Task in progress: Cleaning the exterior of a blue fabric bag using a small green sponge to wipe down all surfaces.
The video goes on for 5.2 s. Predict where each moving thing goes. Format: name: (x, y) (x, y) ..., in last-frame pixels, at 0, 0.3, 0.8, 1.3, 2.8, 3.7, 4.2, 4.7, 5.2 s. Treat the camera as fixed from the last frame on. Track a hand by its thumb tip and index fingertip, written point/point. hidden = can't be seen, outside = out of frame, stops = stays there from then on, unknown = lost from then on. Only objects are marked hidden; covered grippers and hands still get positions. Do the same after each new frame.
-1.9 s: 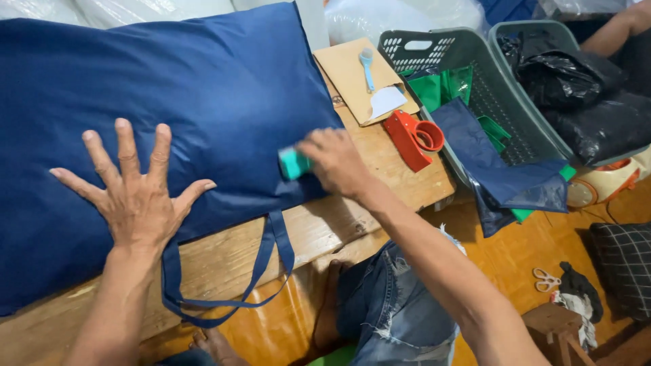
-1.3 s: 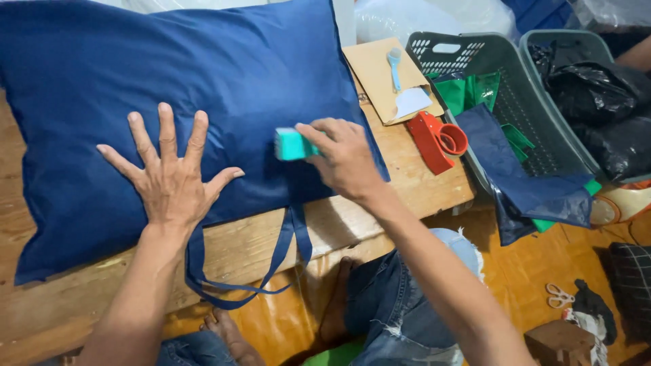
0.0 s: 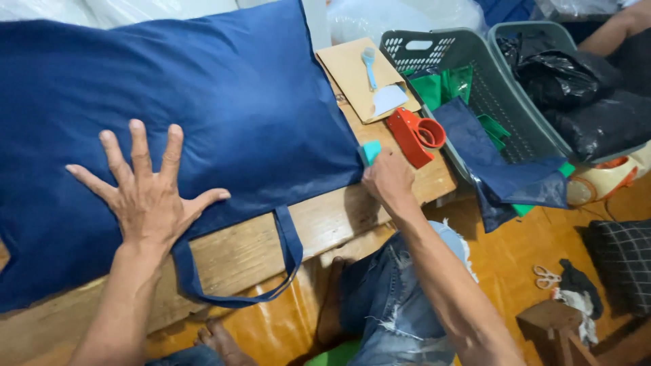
green sponge brush: (369, 154) (238, 159) (232, 208) (223, 219) (162, 243) (107, 316) (115, 267) (33, 282) outside
left hand: (224, 187)/(177, 125) (186, 162)/(174, 131) (203, 144)/(185, 128) (233, 318)/(227, 320) unknown
right hand: (368, 167)/(379, 163) (250, 175)/(249, 147) (246, 220)/(237, 198) (236, 234)/(230, 209) (179, 253)/(165, 229) (134, 317)/(120, 303) (139, 279)/(123, 254) (64, 301)/(47, 263) outside

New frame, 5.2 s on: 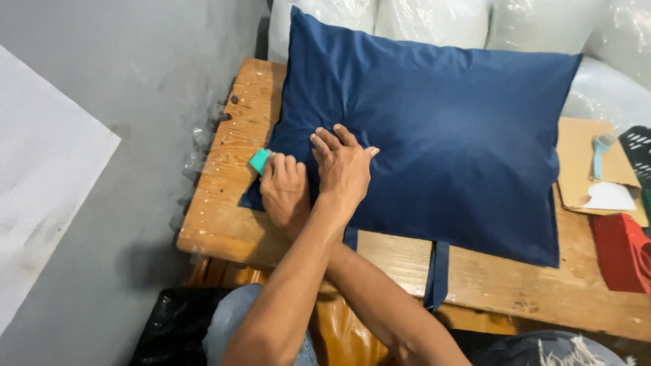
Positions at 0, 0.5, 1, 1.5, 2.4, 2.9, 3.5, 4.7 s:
green sponge brush: (261, 161) (238, 213) (289, 211) (371, 196) (426, 256) (456, 249) (532, 248) (491, 238)
left hand: (375, 148)/(337, 127) (375, 150)/(337, 128) (372, 157)/(335, 135) (375, 159)/(337, 133) (388, 159)/(342, 130) (405, 188)/(364, 121) (402, 185)/(367, 129) (414, 244)/(413, 225)
right hand: (250, 172)/(262, 143) (247, 227)/(252, 203) (320, 226)/(322, 220) (376, 209)/(380, 188) (438, 269)/(435, 251) (472, 264)/(466, 241) (528, 254)/(543, 264) (480, 253)/(504, 225)

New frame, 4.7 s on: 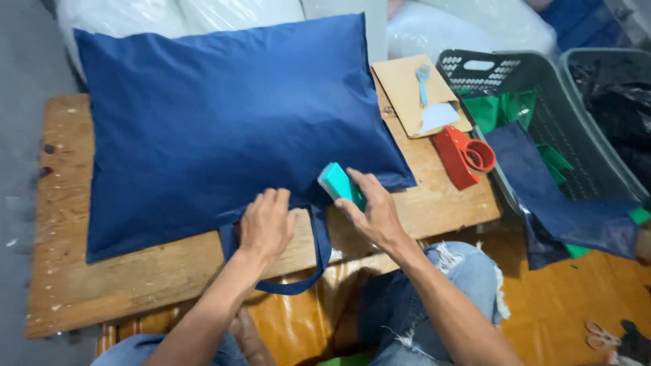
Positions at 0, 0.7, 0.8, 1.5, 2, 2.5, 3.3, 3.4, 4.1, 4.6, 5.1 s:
green sponge brush: (341, 186) (136, 181) (150, 167) (261, 90) (178, 105) (316, 58) (463, 155) (493, 170) (242, 151) (367, 77) (399, 87)
blue fabric bag: (236, 132) (262, 132) (254, 127) (254, 144) (258, 145) (243, 136) (251, 138) (252, 132) (223, 152) (229, 152) (249, 146)
left hand: (295, 216)/(286, 200) (170, 214)/(154, 191) (169, 213)/(150, 190) (184, 208)/(146, 200) (188, 213)/(145, 214) (189, 204)/(148, 221) (196, 202)/(118, 163) (195, 198)/(119, 166) (209, 234)/(103, 202) (213, 233)/(130, 199) (188, 212)/(120, 210)
right hand: (337, 203)/(347, 170) (146, 199)/(112, 183) (154, 198)/(131, 173) (245, 103)/(269, 86) (185, 122)/(168, 103) (313, 70)/(319, 43) (459, 164)/(481, 134) (492, 181)/(509, 152) (247, 181)/(267, 167) (367, 88)/(382, 98) (399, 94)/(409, 78)

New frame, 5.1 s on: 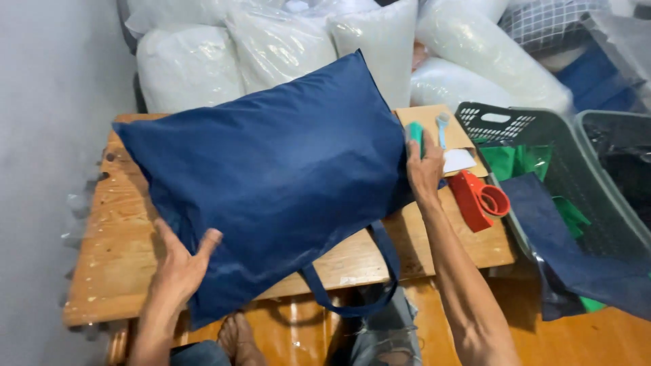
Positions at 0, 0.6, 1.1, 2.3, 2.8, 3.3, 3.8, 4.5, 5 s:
green sponge brush: (414, 137) (175, 183) (343, 91) (277, 123) (275, 156) (338, 116) (348, 72) (166, 156) (197, 296)
blue fabric bag: (275, 178) (289, 185) (281, 186) (285, 185) (282, 183) (276, 183) (286, 181) stops
left hand: (213, 232)/(154, 225) (184, 206)/(183, 216) (192, 204)/(189, 216) (265, 195)/(201, 174) (262, 195)/(199, 172) (261, 192)/(198, 171) (271, 197)/(203, 173) (161, 184)/(150, 190) (159, 187)/(166, 194)
right hand: (413, 143)/(423, 130) (179, 193)/(163, 176) (341, 101)/(346, 89) (276, 138)/(269, 121) (274, 175)/(263, 150) (332, 132)/(334, 126) (341, 78)/(349, 68) (184, 165)/(170, 141) (217, 302)/(201, 275)

